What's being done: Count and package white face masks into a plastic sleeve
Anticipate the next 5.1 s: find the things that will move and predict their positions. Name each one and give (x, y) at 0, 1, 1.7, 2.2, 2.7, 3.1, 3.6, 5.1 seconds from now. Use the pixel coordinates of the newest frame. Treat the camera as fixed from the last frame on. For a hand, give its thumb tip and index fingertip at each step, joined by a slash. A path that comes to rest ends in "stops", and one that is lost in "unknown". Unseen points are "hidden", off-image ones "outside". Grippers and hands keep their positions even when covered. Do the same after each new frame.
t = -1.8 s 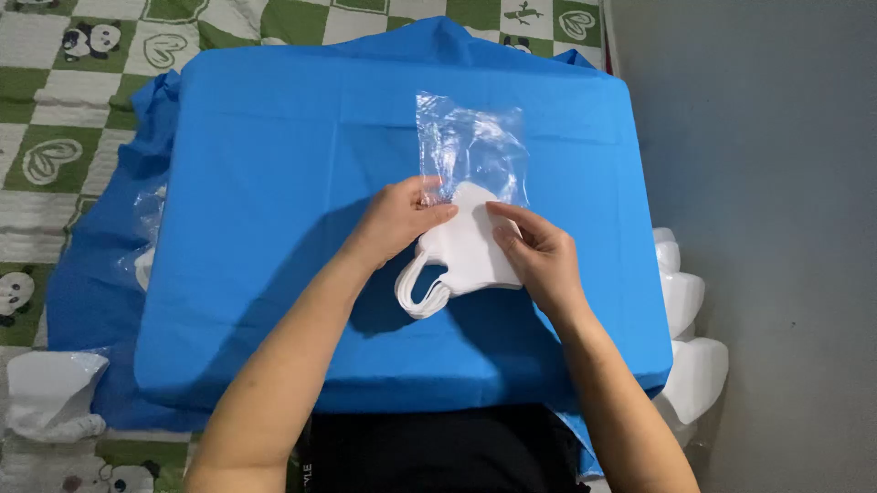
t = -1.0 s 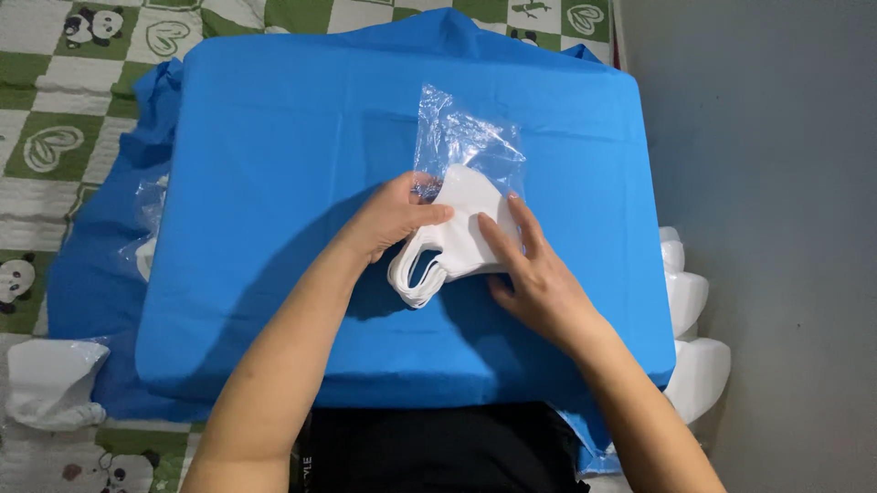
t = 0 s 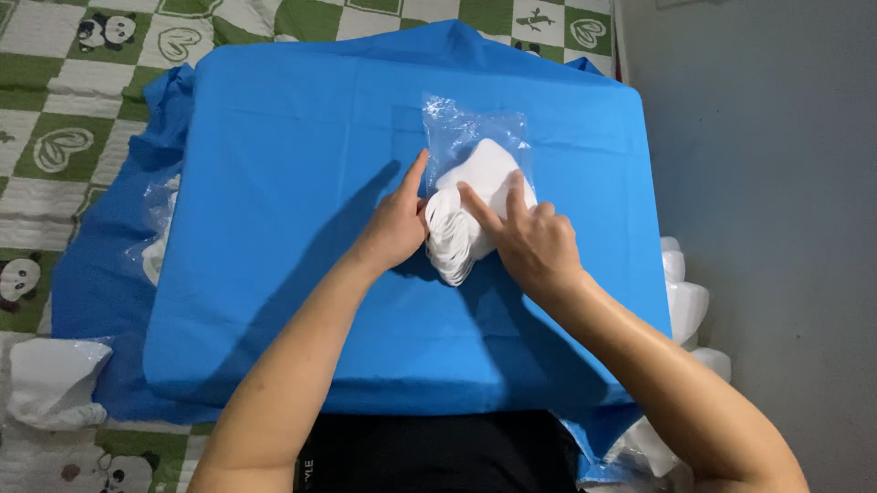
stack of white face masks: (476, 199) (460, 150) (459, 150) (463, 152) (466, 153) (467, 153) (468, 156) (468, 160)
clear plastic sleeve: (477, 162) (448, 161) (451, 161) (453, 163) (456, 164) (457, 163) (457, 171) (460, 175)
left hand: (428, 207)/(422, 153) (454, 206)/(445, 147) (442, 205)/(450, 223) (433, 208)/(426, 182) (447, 210)/(439, 161) (444, 216)/(432, 163) (433, 197)/(433, 159) (432, 207)/(449, 178)
right hand: (509, 205)/(456, 176) (479, 202)/(451, 157) (483, 204)/(469, 158) (490, 200)/(483, 160) (492, 203)/(489, 159) (489, 205)/(489, 162) (474, 258)/(453, 225) (486, 202)/(476, 175)

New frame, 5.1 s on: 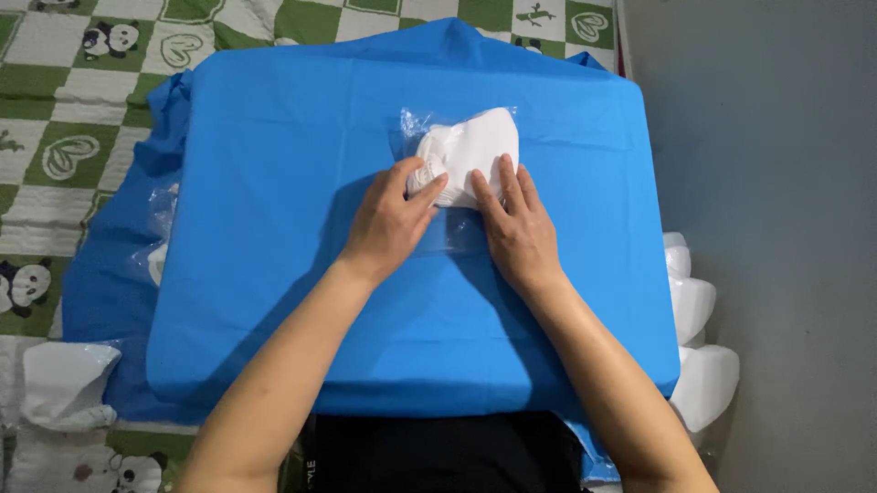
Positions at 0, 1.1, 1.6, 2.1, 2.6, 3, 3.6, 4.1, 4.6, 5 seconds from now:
stack of white face masks: (467, 159) (467, 161) (465, 161) (459, 167) (502, 254) (717, 292) (700, 324) (695, 331) stops
clear plastic sleeve: (459, 174) (462, 172) (460, 162) (455, 166) (495, 253) (712, 291) (700, 324) (695, 331) stops
left hand: (432, 206)/(448, 177) (438, 270)/(426, 209) (420, 199)/(412, 196) (427, 208)/(416, 185) (479, 309)/(476, 248) (472, 336)/(471, 290) (147, 322)/(144, 298) (166, 348)/(135, 354) (317, 92)/(265, 117) (250, 265)/(231, 266)
right hand: (486, 201)/(475, 174) (521, 233)/(499, 210) (512, 185)/(513, 189) (514, 187)/(511, 192) (551, 260)/(574, 205) (756, 336)/(789, 300) (705, 357)/(714, 329) (685, 310)/(698, 290) (552, 286)/(549, 262) (559, 287)/(558, 264)

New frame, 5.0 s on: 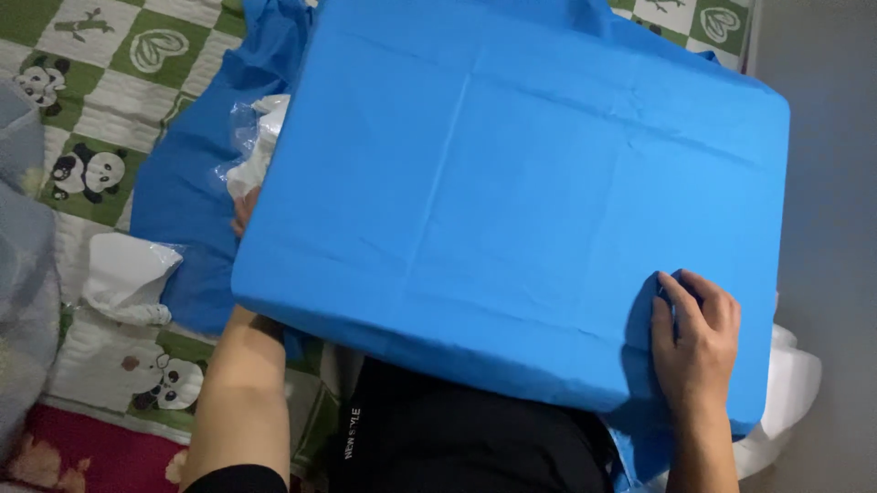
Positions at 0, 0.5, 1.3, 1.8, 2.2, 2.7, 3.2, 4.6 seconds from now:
stack of white face masks: (247, 175) (230, 234) (56, 256) (638, 258) (626, 267) (695, 278) (774, 231) outside
clear plastic sleeve: (240, 174) (227, 226) (77, 256) (614, 257) (681, 260) (449, 96) (405, 95) (408, 90)
left hand: (328, 203)/(308, 200) (247, 267)/(244, 257) (47, 287)/(39, 281) (571, 260)/(571, 199) (662, 224)/(683, 220) outside (457, 158)/(429, 93) (554, 200)/(562, 184)
right hand: (658, 301)/(664, 277) (658, 302)/(663, 276) (643, 290)/(651, 260) (590, 299)/(606, 241) (575, 307)/(601, 261) (663, 277)/(680, 223) (756, 230)/(782, 202) (818, 220)/(832, 217)

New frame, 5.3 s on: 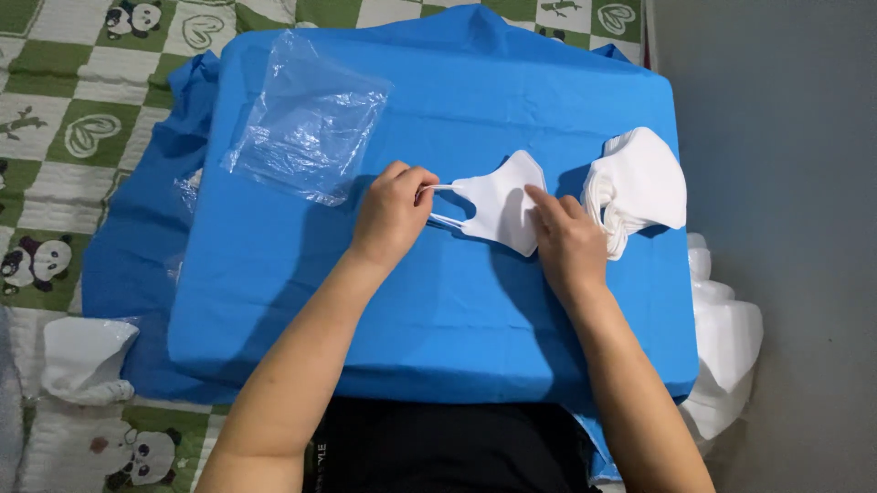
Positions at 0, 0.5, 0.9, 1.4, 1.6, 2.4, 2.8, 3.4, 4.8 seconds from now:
white face mask: hidden hidden hidden hidden hidden (637, 178) (610, 174) (505, 197) (504, 206)
left hand: (425, 192)/(435, 184) (424, 198)/(432, 187) (420, 192)/(430, 187) (431, 197)/(432, 180) (434, 194)/(429, 180) (428, 188)/(425, 180) (484, 204)/(467, 135) (442, 187)/(453, 168) (435, 200)/(439, 189)
right hand: (535, 210)/(526, 189) (529, 212)/(519, 195) (461, 260)/(469, 203) (529, 221)/(539, 179) (634, 196)/(674, 159) (647, 198)/(673, 189) (636, 210)/(641, 205) (543, 216)/(544, 183) (536, 224)/(534, 201)

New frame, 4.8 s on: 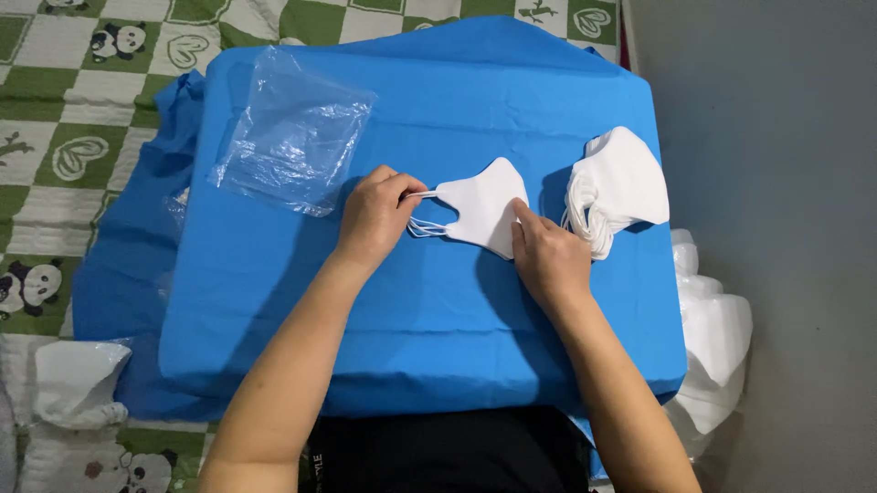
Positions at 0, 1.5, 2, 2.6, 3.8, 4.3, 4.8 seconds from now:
white face mask: hidden (621, 170) (622, 167) (636, 179) (484, 205) stops
right hand: (519, 223)/(516, 200) (637, 195)/(656, 183) (639, 195)/(654, 190) (661, 201)/(676, 173) (516, 221)/(509, 193) (516, 222)/(507, 204) (638, 196)/(681, 165)

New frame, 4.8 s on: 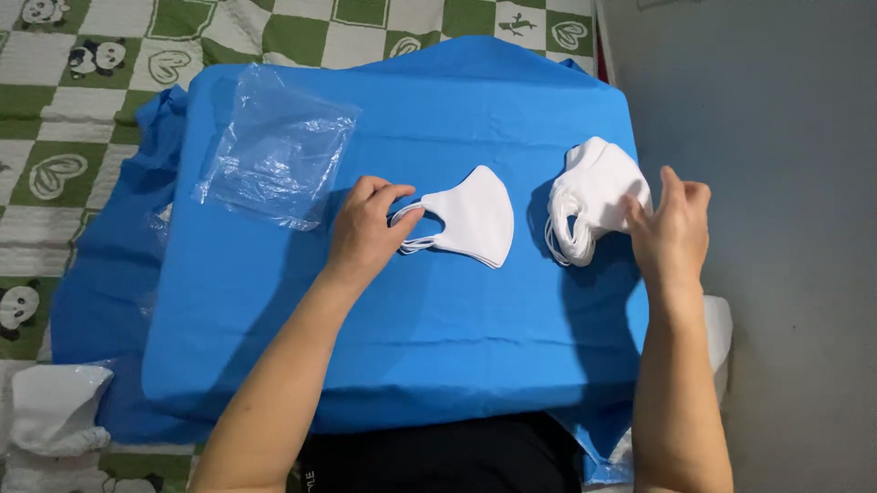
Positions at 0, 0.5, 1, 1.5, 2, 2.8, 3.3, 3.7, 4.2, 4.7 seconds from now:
white face mask: hidden (617, 179) (627, 186) (620, 182) (482, 199) (476, 212) (478, 213) (476, 215) (473, 214) hidden
white face mask: hidden hidden hidden hidden hidden hidden hidden (610, 179) (605, 169) (484, 191)
left hand: (421, 215)/(411, 193) (418, 212)/(410, 197) (415, 213)/(409, 196) (416, 201)/(414, 187) (421, 199)/(421, 164) (407, 210)/(417, 198) (419, 215)/(413, 190) (422, 211)/(412, 187) (422, 201)/(417, 181) (428, 205)/(416, 154)
right hand: (625, 202)/(666, 172) (619, 209)/(652, 190) (650, 200)/(667, 173) (660, 197)/(671, 188) (519, 220)/(531, 181) (508, 229)/(496, 211) (561, 212)/(561, 186) (621, 206)/(656, 190) (638, 186)/(647, 189) (522, 221)/(536, 182)

